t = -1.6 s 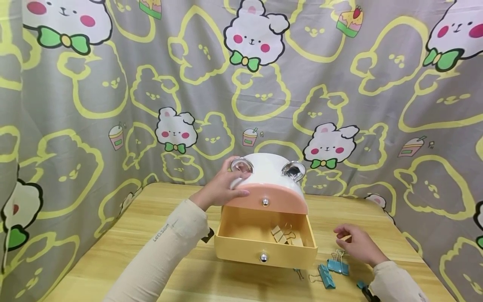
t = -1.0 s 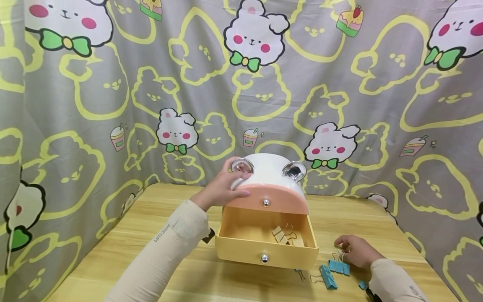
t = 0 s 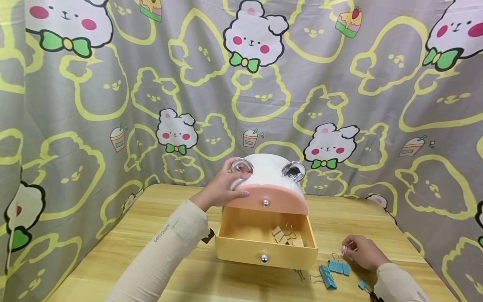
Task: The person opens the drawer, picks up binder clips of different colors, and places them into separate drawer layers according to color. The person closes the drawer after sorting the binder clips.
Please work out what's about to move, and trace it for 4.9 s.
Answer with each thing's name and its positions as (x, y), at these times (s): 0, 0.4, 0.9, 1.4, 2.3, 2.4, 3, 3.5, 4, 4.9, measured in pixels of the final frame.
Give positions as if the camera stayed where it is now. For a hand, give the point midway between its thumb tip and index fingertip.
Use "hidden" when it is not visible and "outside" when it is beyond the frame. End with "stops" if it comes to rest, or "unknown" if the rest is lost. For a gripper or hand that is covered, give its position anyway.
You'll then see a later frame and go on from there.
small yellow binder clip: (344, 249) (345, 244) (343, 240) (340, 235) (328, 225) (327, 225) (324, 221) (320, 220) (317, 219) (307, 220)
right hand: (345, 252) (345, 245) (344, 242) (338, 237) (327, 227) (326, 227) (324, 224) (320, 222) (316, 221) (307, 224)

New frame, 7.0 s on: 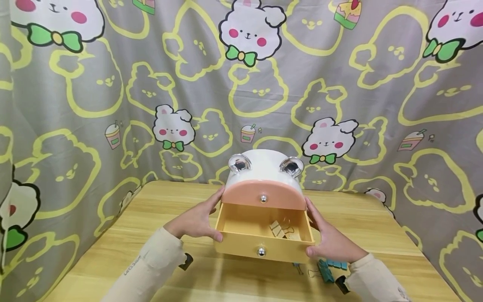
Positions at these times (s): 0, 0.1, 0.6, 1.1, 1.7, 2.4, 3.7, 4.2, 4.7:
yellow drawer: (263, 234) (263, 233) (263, 229) (263, 225) (262, 223) (263, 220) stops
left hand: (224, 210) (225, 210) (229, 206) (232, 204) (230, 204) (227, 202) (226, 197) (242, 179) (249, 187)
right hand: (307, 221) (306, 220) (302, 218) (301, 215) (301, 214) (303, 213) (307, 216) (276, 239) (261, 247)

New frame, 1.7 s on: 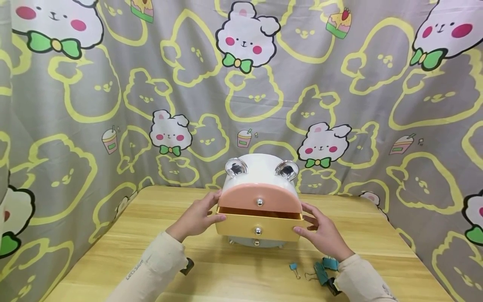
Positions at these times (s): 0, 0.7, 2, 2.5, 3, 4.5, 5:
left hand: (227, 207) (224, 205) (223, 200) (239, 182) (246, 190) stops
right hand: (297, 216) (298, 215) (302, 218) (272, 242) (258, 250) (253, 262) (252, 274)

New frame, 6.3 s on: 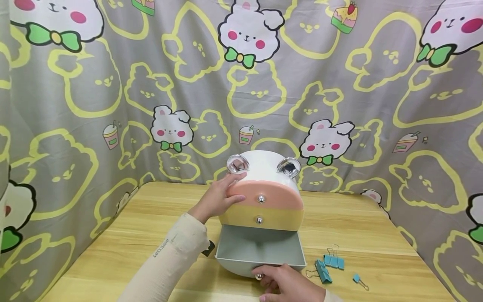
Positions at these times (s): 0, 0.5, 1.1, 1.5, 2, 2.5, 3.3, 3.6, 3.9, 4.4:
right hand: (254, 291) (258, 284) (280, 262) (299, 251) (315, 245) (320, 252) (328, 259) (329, 263) stops

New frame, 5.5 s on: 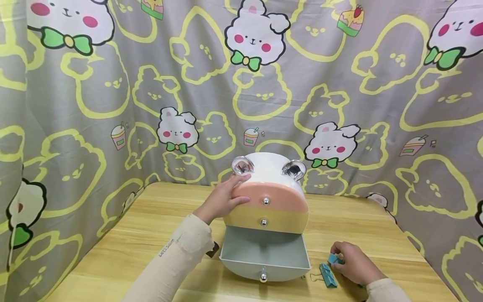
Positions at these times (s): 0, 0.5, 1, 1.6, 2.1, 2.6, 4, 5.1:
large teal binder clip: (335, 259) (334, 258) (332, 257) (328, 253) (325, 250) (323, 248) (312, 243) (304, 243)
right hand: (332, 264) (331, 263) (329, 261) (325, 256) (322, 254) (319, 250) (308, 245) (299, 245)

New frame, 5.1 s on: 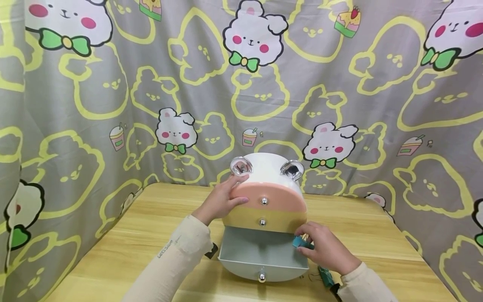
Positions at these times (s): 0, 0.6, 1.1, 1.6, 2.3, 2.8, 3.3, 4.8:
large teal binder clip: (302, 242) (295, 246) (293, 247) (292, 247) (291, 247) (249, 256) stops

